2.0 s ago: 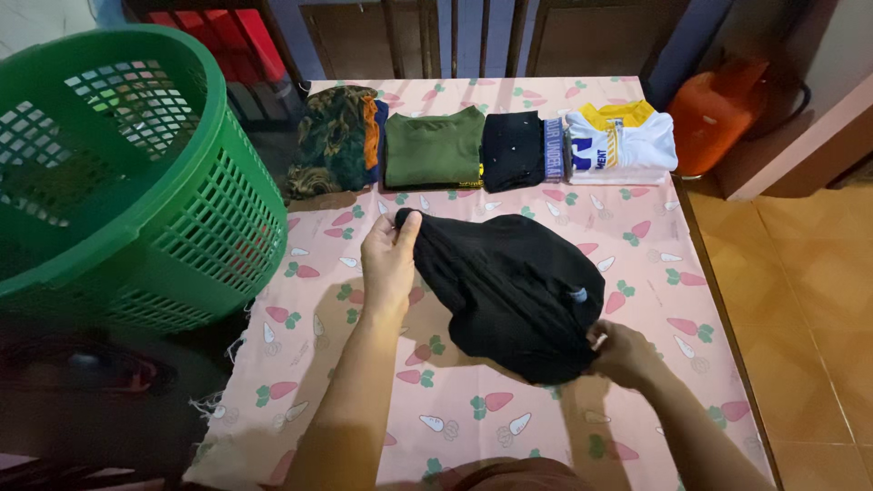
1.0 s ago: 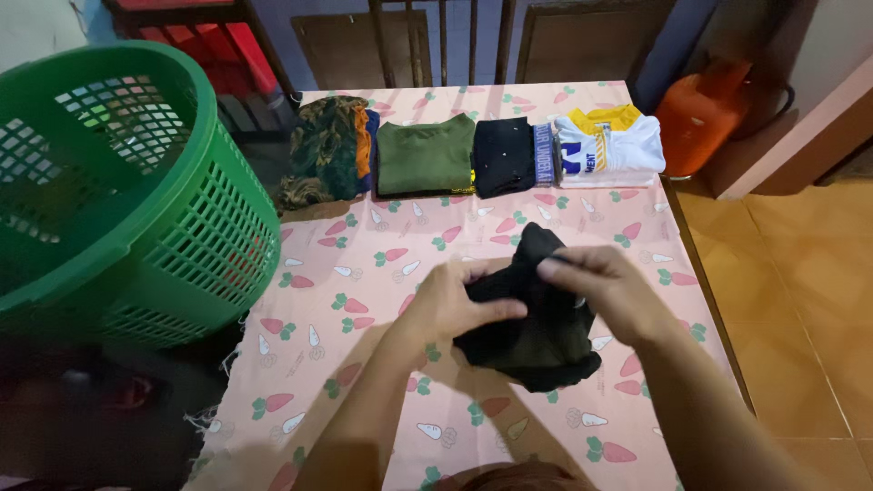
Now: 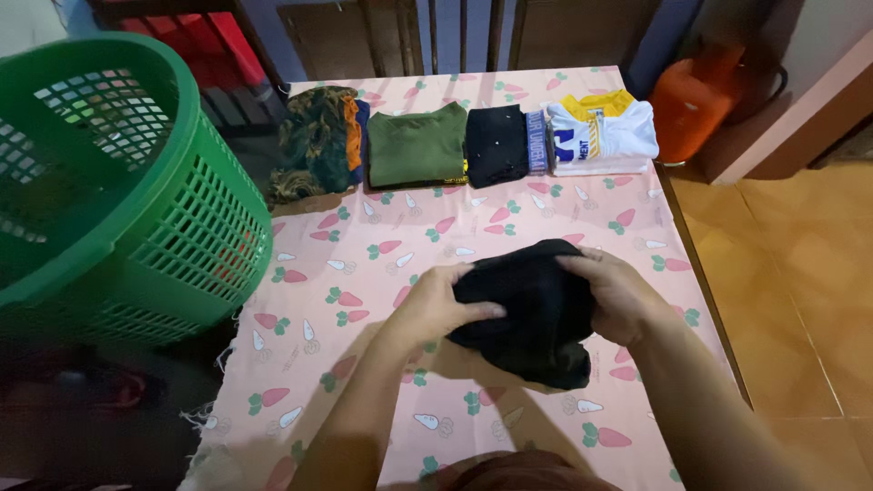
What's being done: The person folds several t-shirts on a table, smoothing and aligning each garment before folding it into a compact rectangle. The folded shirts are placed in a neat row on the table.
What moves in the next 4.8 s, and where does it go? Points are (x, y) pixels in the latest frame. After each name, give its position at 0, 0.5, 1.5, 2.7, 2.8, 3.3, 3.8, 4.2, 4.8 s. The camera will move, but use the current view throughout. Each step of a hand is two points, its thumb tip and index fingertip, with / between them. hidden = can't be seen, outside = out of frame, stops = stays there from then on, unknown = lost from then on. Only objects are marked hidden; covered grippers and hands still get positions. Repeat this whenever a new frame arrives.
black t-shirt: (529, 308) (519, 310) (509, 300) (522, 327) (523, 325) (519, 326) (511, 331) (507, 330) (499, 338)
left hand: (497, 311)/(495, 283) (487, 274)/(502, 265) (391, 267)/(412, 266) (522, 311)/(513, 294) (521, 312)/(516, 299) (473, 362)/(463, 364) (518, 305)/(515, 318) (456, 287)/(469, 286) (465, 326)/(472, 306)
right hand: (560, 256)/(539, 256) (519, 325)/(510, 312) (619, 250)/(580, 257) (572, 316)/(577, 332) (563, 320)/(572, 333) (596, 294)/(597, 304) (548, 363)/(560, 370) (559, 304)/(561, 296) (529, 297)/(539, 310)

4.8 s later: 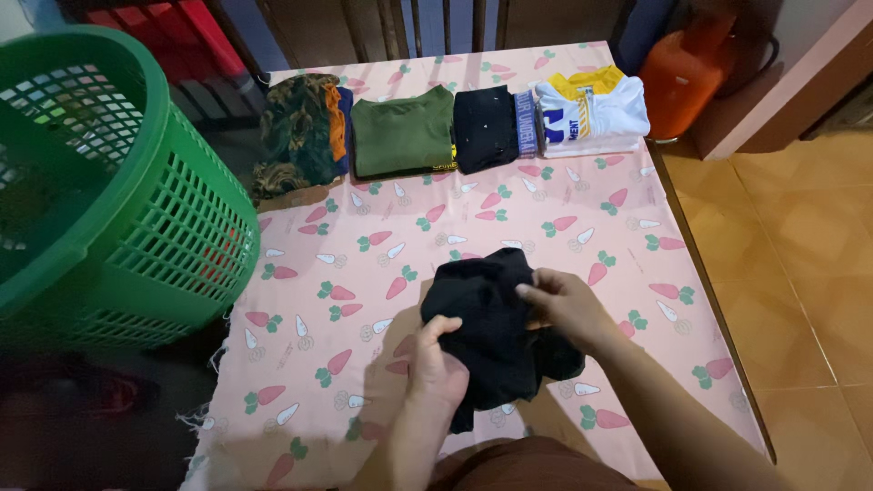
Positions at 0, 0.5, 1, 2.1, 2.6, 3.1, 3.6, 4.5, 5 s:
black t-shirt: (491, 330) (502, 326) (499, 332) (497, 335) (503, 328) (499, 326) (496, 341) (493, 317) (518, 306)
left hand: (455, 320)/(463, 299) (471, 304)/(482, 293) (458, 289)/(473, 285) (487, 305)/(489, 278) (471, 306)/(466, 284) (433, 302)/(433, 292) (490, 293)/(500, 289) (413, 308)/(397, 295) (520, 303)/(513, 256)
right hand: (520, 288)/(530, 300) (559, 256)/(540, 260) (552, 276)/(559, 261) (535, 297)/(538, 279) (602, 230)/(590, 247) (630, 210)/(611, 228) (501, 324)/(509, 289) (637, 216)/(630, 217) (499, 335)/(495, 277)

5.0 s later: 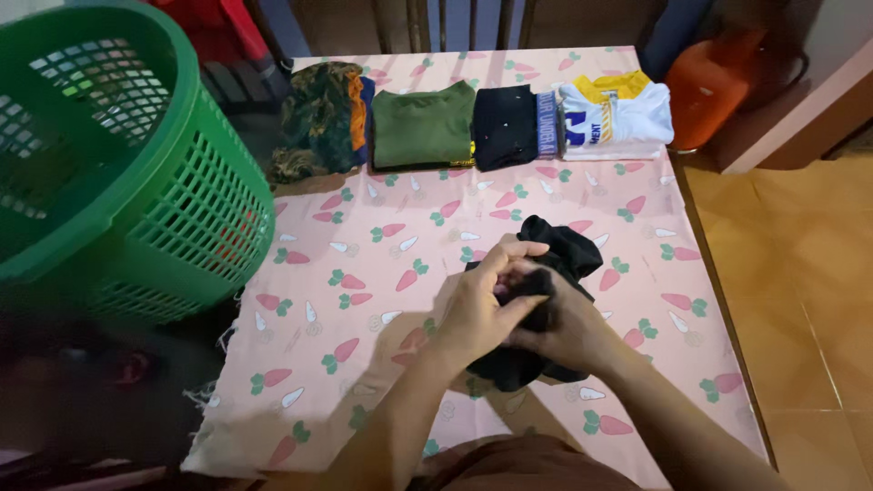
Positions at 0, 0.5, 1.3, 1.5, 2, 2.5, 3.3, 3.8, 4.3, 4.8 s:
black t-shirt: (535, 300) (561, 272) (546, 229) (563, 166) (506, 247) (505, 243) (505, 246) (515, 278) stops
left hand: (537, 298)/(534, 249) (491, 331)/(473, 279) (434, 210)/(418, 187) (422, 173)/(418, 137) (385, 271)/(381, 261) (379, 294)/(369, 289) (400, 292)/(383, 282) (372, 278)/(366, 275) (429, 313)/(430, 306) (553, 404)/(567, 374)
right hand: (513, 328)/(513, 270) (629, 216)/(601, 214) (666, 196)/(657, 193) (677, 152)/(673, 134) (618, 289)/(623, 274) (555, 318)/(541, 271) (568, 337)/(563, 328) (587, 439)/(572, 419) (615, 361)/(613, 354) (616, 340)/(634, 335)

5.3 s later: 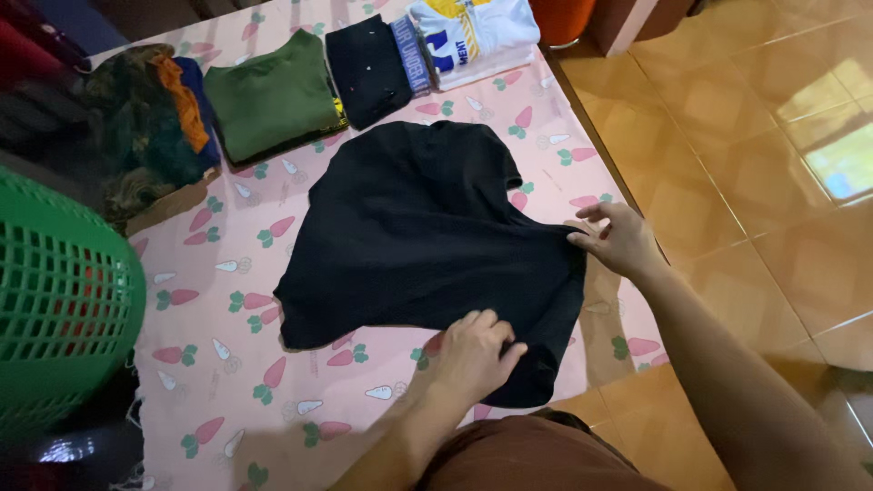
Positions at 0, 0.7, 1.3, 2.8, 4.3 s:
black t-shirt: (439, 252) (438, 246) (455, 260) (468, 265) (445, 267)
left hand: (522, 351)/(510, 341) (548, 341)/(536, 337) (645, 386)/(630, 384) (327, 344)/(329, 343) (320, 304)/(303, 302)
right hand: (570, 240)/(582, 217) (578, 244)/(591, 241) (607, 240)/(618, 230) (486, 365)/(471, 332) (425, 379)/(420, 339)

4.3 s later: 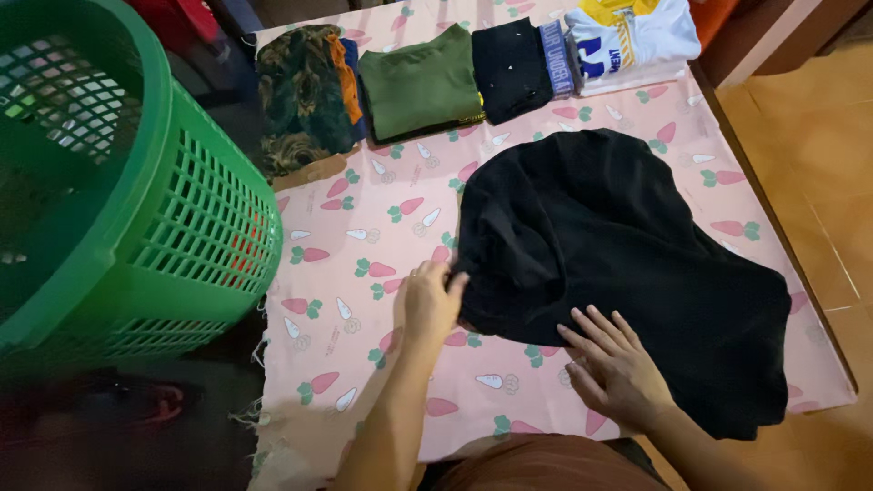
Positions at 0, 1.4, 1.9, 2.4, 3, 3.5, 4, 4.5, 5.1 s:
black t-shirt: (607, 259) (609, 264) (605, 263) (600, 262) (595, 263) (581, 266) (586, 263) (587, 271) (581, 261)
left hand: (464, 274)/(449, 269) (464, 206)/(458, 185) (458, 261)/(450, 257) (359, 283)/(349, 269) (411, 264)/(399, 263) (351, 288)/(340, 301) (370, 336)/(353, 325) (370, 331)/(358, 325) (363, 233)/(358, 237)

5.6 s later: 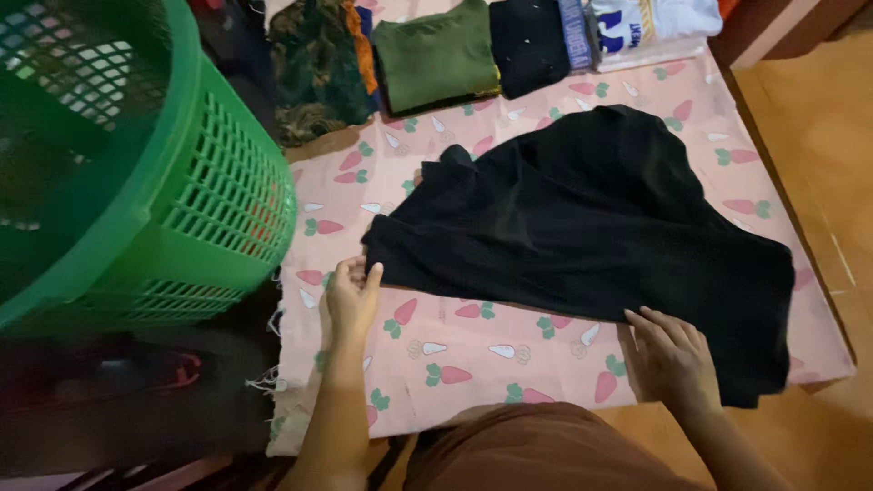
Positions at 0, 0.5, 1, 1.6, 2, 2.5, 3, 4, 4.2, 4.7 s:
black t-shirt: (593, 239) (584, 235) (582, 232) (578, 238) (580, 254) (576, 266) (569, 272) (557, 264) stops
left hand: (379, 262)/(367, 259) (381, 275)/(379, 283) (386, 297)/(373, 295) (353, 299)/(339, 298) (376, 347)/(363, 347) (381, 307)/(365, 313) (361, 313)/(344, 307) (548, 323)/(544, 273) (561, 291)/(558, 270) (699, 186)/(700, 182)
right hand: (627, 339)/(632, 315) (639, 334)/(634, 312) (642, 328)/(639, 302) (664, 333)/(656, 319) (675, 361)/(661, 339) (548, 345)/(545, 298) (537, 355)/(539, 302) (556, 327)/(559, 285) (614, 306)/(615, 277) (793, 272)/(820, 256)

